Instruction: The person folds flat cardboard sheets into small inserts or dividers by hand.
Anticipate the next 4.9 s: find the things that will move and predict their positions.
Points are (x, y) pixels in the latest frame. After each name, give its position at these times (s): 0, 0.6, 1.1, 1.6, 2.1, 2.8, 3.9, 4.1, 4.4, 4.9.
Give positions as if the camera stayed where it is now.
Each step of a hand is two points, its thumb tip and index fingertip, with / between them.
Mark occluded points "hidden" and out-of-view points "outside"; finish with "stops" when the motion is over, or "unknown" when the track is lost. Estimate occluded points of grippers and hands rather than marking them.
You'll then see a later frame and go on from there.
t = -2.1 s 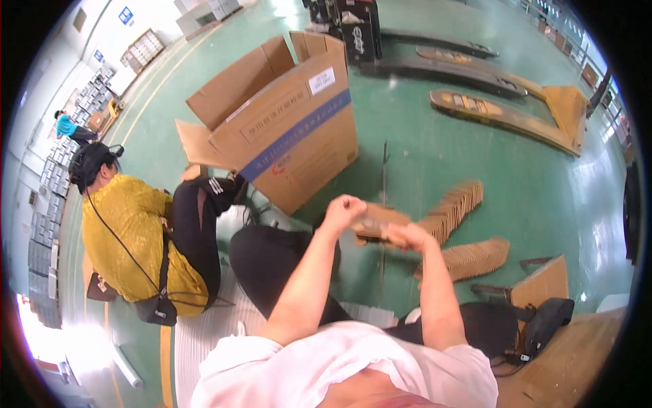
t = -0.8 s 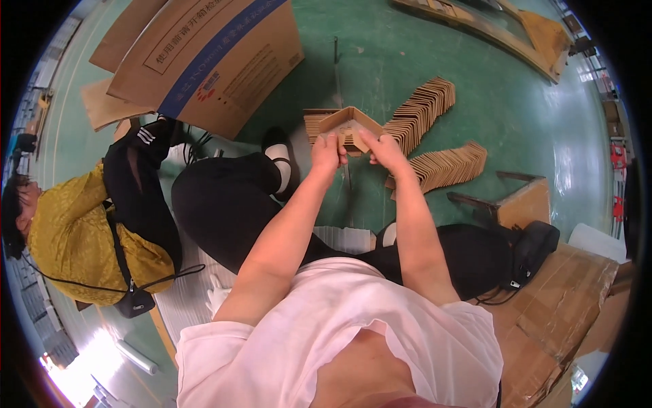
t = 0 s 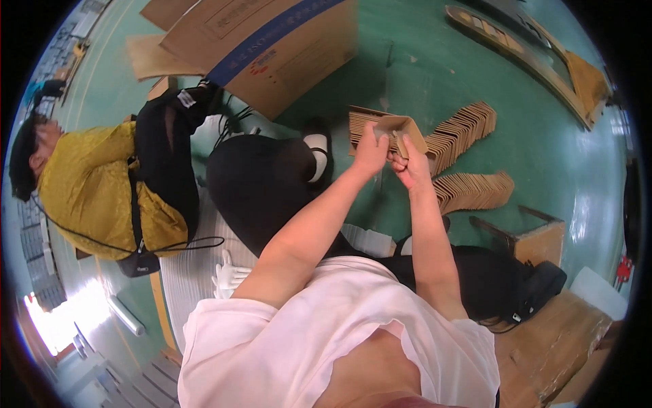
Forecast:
brown cardboard insert: (399, 133) (399, 138) (394, 130) (383, 119) (386, 123) (387, 139) (403, 178) (413, 164) (423, 161) (412, 150)
left hand: (386, 137)/(380, 126) (388, 138)/(387, 138) (383, 133)/(381, 139) (373, 120)/(372, 129) (380, 124)/(378, 126) (375, 142)/(368, 137) (370, 176)/(365, 167) (367, 175)/(363, 168) (371, 175)/(368, 167) (353, 169)/(348, 163)
right hand: (405, 136)/(399, 135) (403, 134)/(400, 131) (397, 129)/(395, 127) (389, 117)/(390, 119) (394, 117)/(393, 118) (401, 133)/(400, 137) (417, 173)/(418, 174) (428, 160)/(430, 161) (436, 157)/(441, 159) (405, 153)/(411, 152)

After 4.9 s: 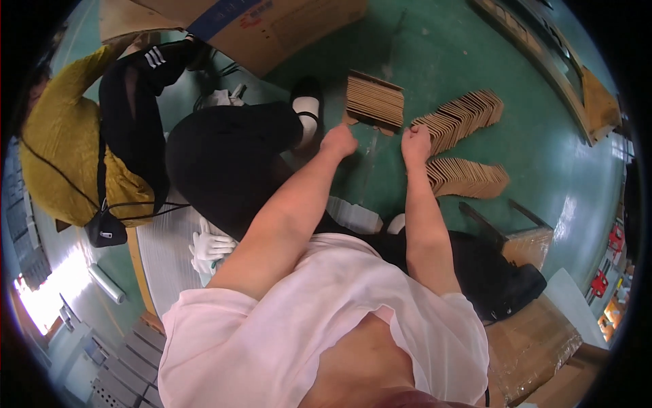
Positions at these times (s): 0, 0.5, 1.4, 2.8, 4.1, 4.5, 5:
brown cardboard insert: hidden (379, 131) (400, 129) (424, 104) (410, 141) (418, 139) (424, 132)
left hand: (353, 140)/(348, 133) (357, 124)/(346, 110) (382, 119)/(373, 119) (415, 105)/(411, 99) (373, 140)/(362, 145) (364, 144)/(360, 144) (355, 134)/(351, 133)
right hand: (411, 132)/(417, 132) (399, 134)/(406, 127) (427, 136)/(426, 132) (428, 106)/(419, 111) (429, 142)/(430, 145) (429, 146)/(433, 148) (434, 139)/(440, 142)

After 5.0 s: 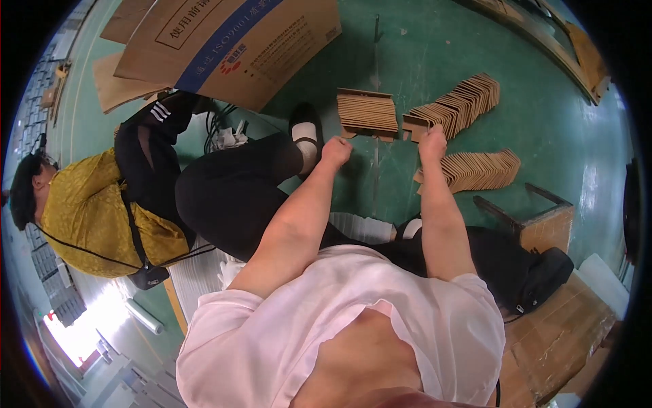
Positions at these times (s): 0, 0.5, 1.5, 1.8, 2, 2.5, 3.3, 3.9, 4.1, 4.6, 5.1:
brown cardboard insert: hidden (373, 134) (378, 120) (370, 98) (365, 98) (367, 102) (396, 149) (415, 133) (416, 129) hidden hidden
left hand: (348, 146)/(345, 145) (355, 135)/(336, 119) (354, 108)/(355, 110) (347, 98)/(347, 93) (350, 103)/(348, 97) (353, 104)/(353, 99) (367, 154)/(359, 148) (363, 157)/(358, 153) (355, 149)/(347, 144) (350, 133)/(341, 127) (358, 139)/(349, 133)
right hand: (427, 132)/(433, 133) (398, 136)/(403, 127) (403, 127)/(402, 129) (388, 99)/(379, 103) (377, 98)/(369, 101) (380, 100)/(371, 103) (412, 148)/(413, 148) (426, 139)/(431, 139) (429, 136)/(433, 136) (392, 138)/(401, 128) (402, 141)/(403, 139)

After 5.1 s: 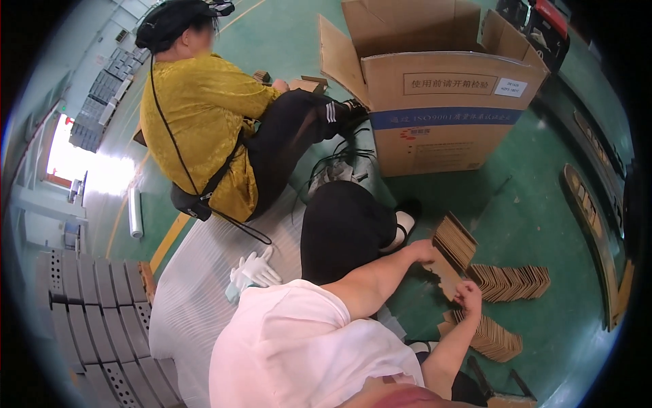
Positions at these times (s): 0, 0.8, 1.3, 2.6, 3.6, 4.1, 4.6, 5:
brown cardboard insert: (446, 272) (470, 259) (479, 264) (474, 283) (478, 291) (489, 283) stops
left hand: (434, 260)/(430, 251) (467, 245)/(465, 232) (469, 260)/(470, 258) (453, 264)/(451, 258) (424, 273)/(423, 267) (423, 271)/(422, 266) (425, 256)/(424, 244) (425, 259)/(425, 240)
right hand: (459, 285)/(460, 284) (481, 256)/(473, 260) (478, 259)/(472, 254) (473, 272)/(473, 273) (476, 291)/(476, 296) (483, 287)/(488, 290) (455, 278)/(462, 277) (449, 280)/(456, 279)

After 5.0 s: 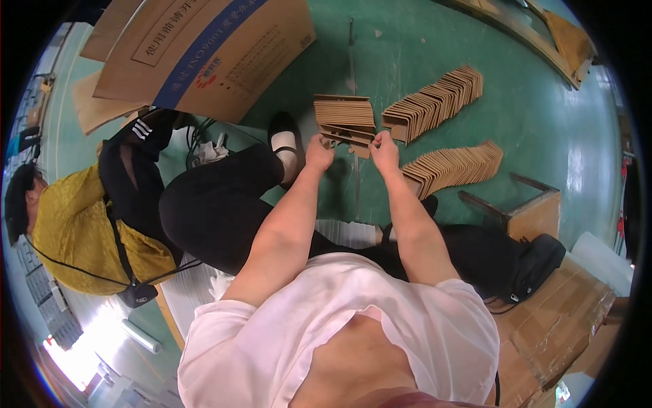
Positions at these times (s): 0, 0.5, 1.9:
brown cardboard insert: (347, 140) (353, 147) (353, 113)
left hand: (334, 150)/(320, 135) (329, 139)/(320, 129) (338, 116)/(330, 106)
right hand: (372, 147)/(378, 141) (379, 135)/(377, 133) (362, 117)/(367, 118)

